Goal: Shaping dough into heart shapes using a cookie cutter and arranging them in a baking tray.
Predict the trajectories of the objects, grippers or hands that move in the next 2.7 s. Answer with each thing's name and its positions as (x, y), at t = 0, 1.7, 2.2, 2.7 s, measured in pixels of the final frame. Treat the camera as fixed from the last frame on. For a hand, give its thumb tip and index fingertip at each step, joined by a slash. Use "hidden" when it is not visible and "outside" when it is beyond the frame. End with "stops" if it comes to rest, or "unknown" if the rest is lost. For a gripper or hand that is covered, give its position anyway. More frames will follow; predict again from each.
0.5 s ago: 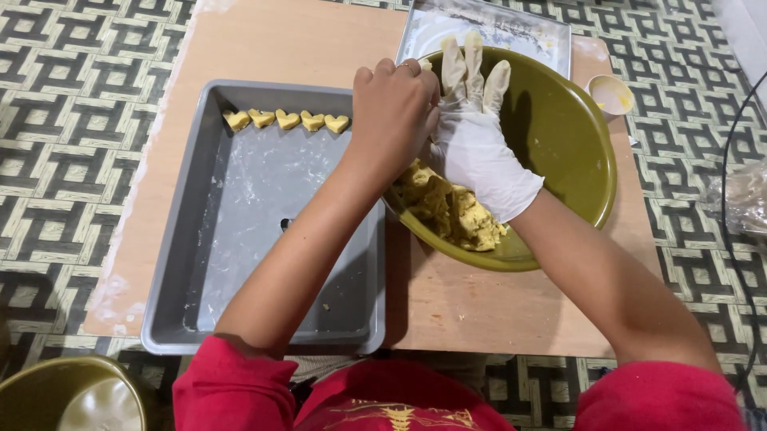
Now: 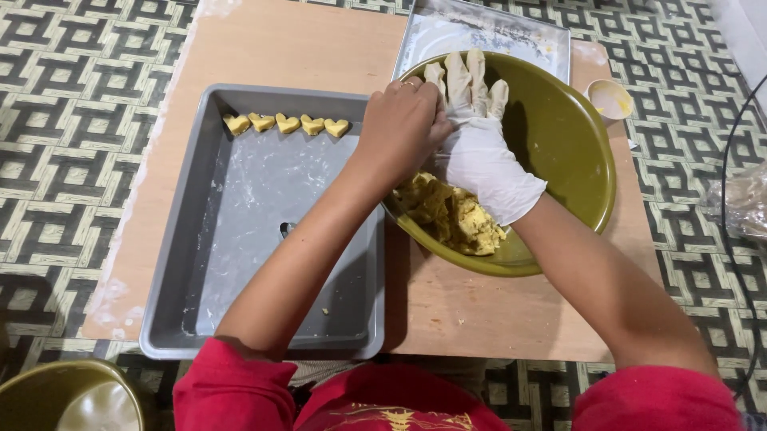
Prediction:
left hand: (450, 122)/(430, 114) (436, 92)/(431, 101) (439, 97)/(433, 103) (437, 99)/(430, 96)
right hand: (484, 83)/(439, 81) (486, 83)/(464, 59) (444, 95)/(454, 44) (443, 119)/(444, 91)

